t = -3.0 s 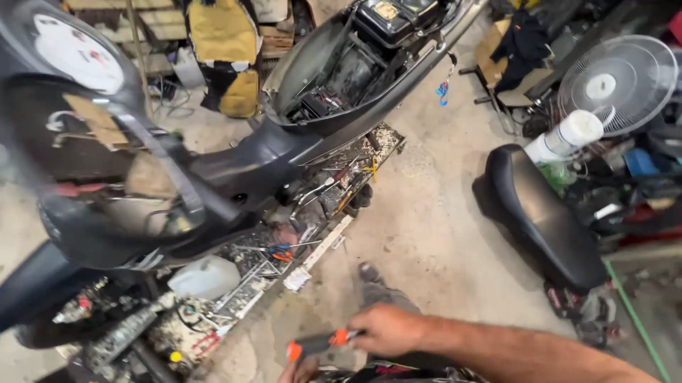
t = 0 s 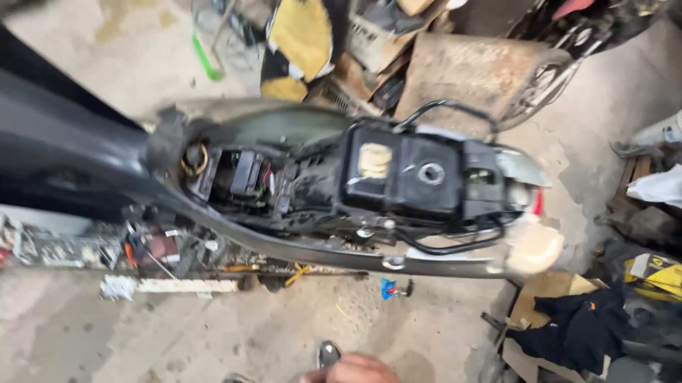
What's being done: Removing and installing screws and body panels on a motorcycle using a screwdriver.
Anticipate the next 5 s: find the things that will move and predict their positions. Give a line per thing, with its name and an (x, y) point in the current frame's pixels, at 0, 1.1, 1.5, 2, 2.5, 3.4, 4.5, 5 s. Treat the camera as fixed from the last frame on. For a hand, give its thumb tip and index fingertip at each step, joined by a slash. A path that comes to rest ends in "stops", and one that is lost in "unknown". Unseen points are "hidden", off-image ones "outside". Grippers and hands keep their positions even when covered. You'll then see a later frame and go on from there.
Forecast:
orange and black screwdriver: hidden outside outside outside (668, 75) (539, 87) (505, 83) (507, 92)
small silver screw: hidden (546, 251) (638, 243) (619, 180) (622, 164) (518, 147) (506, 148) (515, 150)
left hand: (309, 373)/(310, 360) (520, 252)/(510, 242) (588, 243)/(584, 246) (570, 189)/(569, 191) (573, 176)/(569, 178) (494, 154)/(483, 153) (484, 153)/(472, 150) (489, 158)/(480, 157)
right hand: (309, 376)/(314, 382) outside/(666, 187) outside (642, 146)/(642, 140) (626, 125)/(632, 116) (533, 128)/(521, 130) (510, 130)/(499, 133) (514, 135)/(504, 138)

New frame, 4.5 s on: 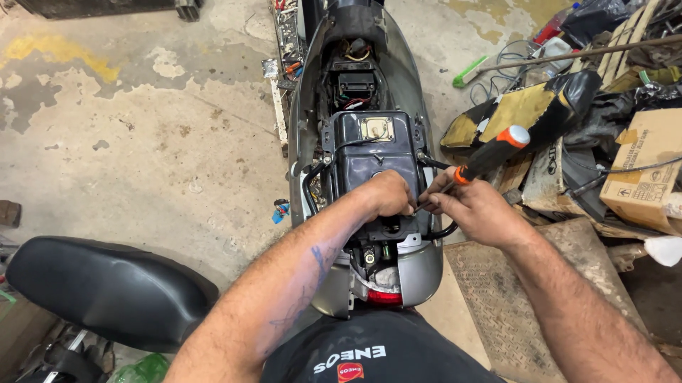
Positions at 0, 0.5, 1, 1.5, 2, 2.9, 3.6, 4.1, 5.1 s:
orange and black screwdriver: (472, 169) (463, 173) (447, 180) (455, 185) (461, 196) (459, 186) (447, 195) (454, 191) (448, 193)
left hand: (413, 214)/(415, 207) (407, 215)/(408, 211) (408, 212)/(409, 210) (402, 205)/(408, 199) (423, 175)/(431, 155) (479, 215)/(461, 172) (348, 195)/(351, 179) (360, 198)/(358, 189) (370, 205)/(368, 199)
right hand: (429, 196)/(424, 192) (424, 200)/(420, 195) (414, 204)/(414, 194) (416, 206)/(419, 199) (412, 207)/(418, 198) (433, 206)/(424, 207) (419, 212)/(407, 202) (420, 208)/(414, 200) (417, 208)/(414, 202)

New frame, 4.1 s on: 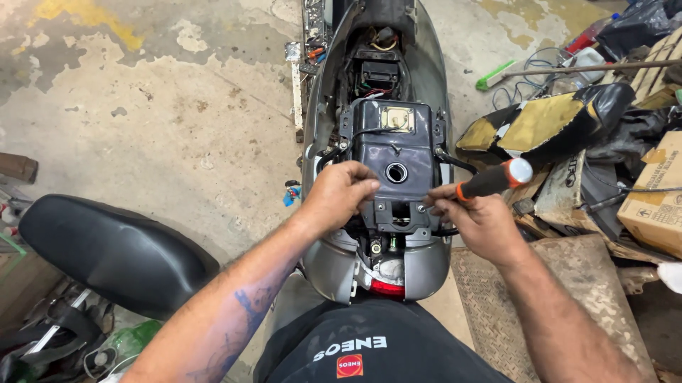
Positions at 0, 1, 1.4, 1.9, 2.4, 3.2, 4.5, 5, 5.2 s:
orange and black screwdriver: (474, 188) (467, 190) (469, 185) (472, 184) (510, 204) (447, 186) (433, 186) (417, 181) (414, 180)
left hand: (376, 186)/(375, 178) (385, 195)/(383, 189) (381, 193)/(385, 182) (379, 204)/(385, 196) (379, 211)/(382, 208) stops
right hand: (436, 203)/(431, 194) (433, 203)/(431, 196) (429, 203)/(423, 192) (429, 202)/(431, 195) (445, 214)/(450, 207) (398, 198)/(398, 192) (392, 200)/(388, 195) (390, 203)/(378, 194) (388, 203)/(387, 193)

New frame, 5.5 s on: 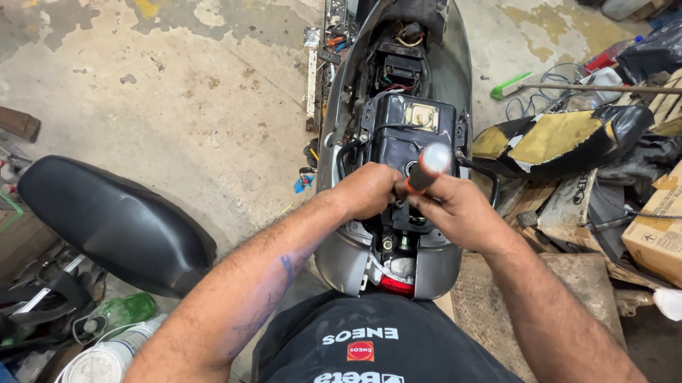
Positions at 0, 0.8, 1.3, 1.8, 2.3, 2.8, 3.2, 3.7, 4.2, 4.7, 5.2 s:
orange and black screwdriver: (420, 179) (462, 172) (464, 156) (451, 153) (457, 154) (463, 152) (454, 158) (459, 161) (463, 165) (460, 175) (443, 189)
left hand: (395, 199)/(401, 195) (458, 192)/(503, 141) (455, 176)/(489, 138) (463, 176)/(478, 129) (473, 177)/(490, 127) (471, 177)/(500, 130) (467, 179)/(491, 129) (459, 183)/(498, 131) (448, 185)/(494, 144) (478, 197)/(479, 131) (410, 209)/(425, 199)
right hand: (409, 203)/(404, 195) (413, 200)/(417, 194) (416, 183)/(419, 176) (411, 185)/(415, 175) (409, 187)/(413, 173) (413, 189)/(417, 172) (414, 189)/(418, 170) (413, 189)/(417, 166) (430, 198)/(437, 155) (444, 203)/(451, 151) (442, 183)/(504, 186)

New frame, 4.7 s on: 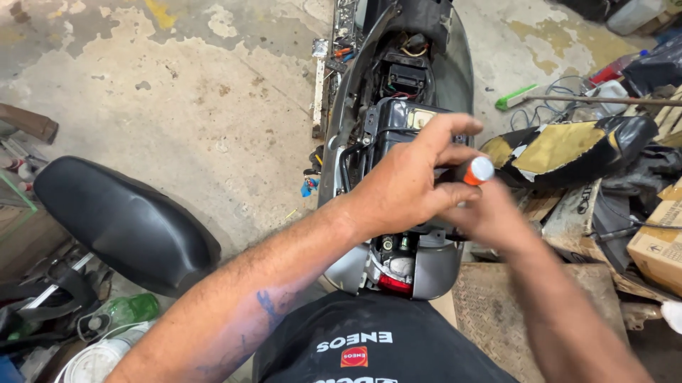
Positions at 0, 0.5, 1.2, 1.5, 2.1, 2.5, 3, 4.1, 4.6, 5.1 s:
orange and black screwdriver: (458, 173) (443, 188) (418, 175) (421, 175) (430, 174) (431, 156) (423, 163) (433, 201) (441, 208) (455, 221)
left hand: (475, 194)/(476, 131) (412, 210)/(426, 200) (406, 207)/(414, 209) (409, 207)/(414, 207) (410, 208)/(415, 207) (416, 209)/(422, 205) (415, 209)/(421, 205) (371, 212)/(358, 208) (365, 201)/(359, 212) (372, 210)/(367, 216)
right hand: (443, 203)/(451, 152) (441, 182)/(501, 186) (451, 188)/(461, 143) (441, 176)/(475, 155) (449, 174)/(486, 174) (424, 165)/(426, 170) (449, 160)/(440, 141) (477, 219)/(432, 187) (469, 228)/(441, 198) (472, 243)/(452, 212)

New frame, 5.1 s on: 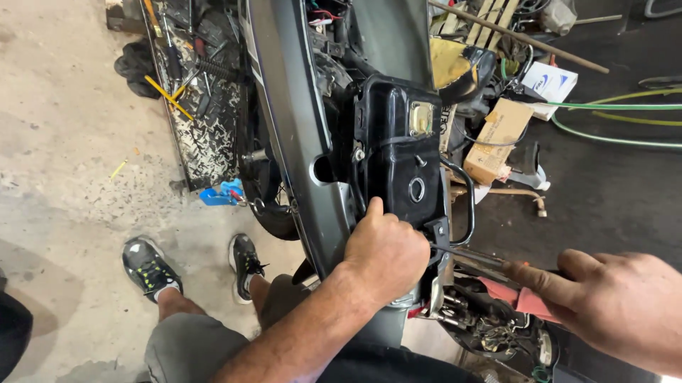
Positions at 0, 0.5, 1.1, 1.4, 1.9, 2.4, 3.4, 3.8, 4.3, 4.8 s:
orange and black screwdriver: (514, 270) (520, 284) (544, 265) (546, 264) (557, 259) (595, 253) (584, 259) (585, 261) (583, 267) (581, 267)
left hand: (403, 252)/(401, 262) (398, 252)/(393, 260) (414, 253)/(416, 231) (419, 262)/(421, 229) (475, 248)/(483, 231) (483, 236)/(482, 230) (478, 238)/(477, 234) (491, 245)/(491, 235) (493, 244)/(492, 235) (490, 245)/(487, 238)
right hand: (546, 301)/(511, 262) (536, 308)/(533, 287) (555, 289)/(549, 252) (552, 290)/(546, 257) (564, 274)/(553, 255) (623, 261)/(615, 240) (602, 256)/(615, 255) (611, 251)/(620, 244) (601, 258)/(610, 258) (592, 277)/(604, 235)

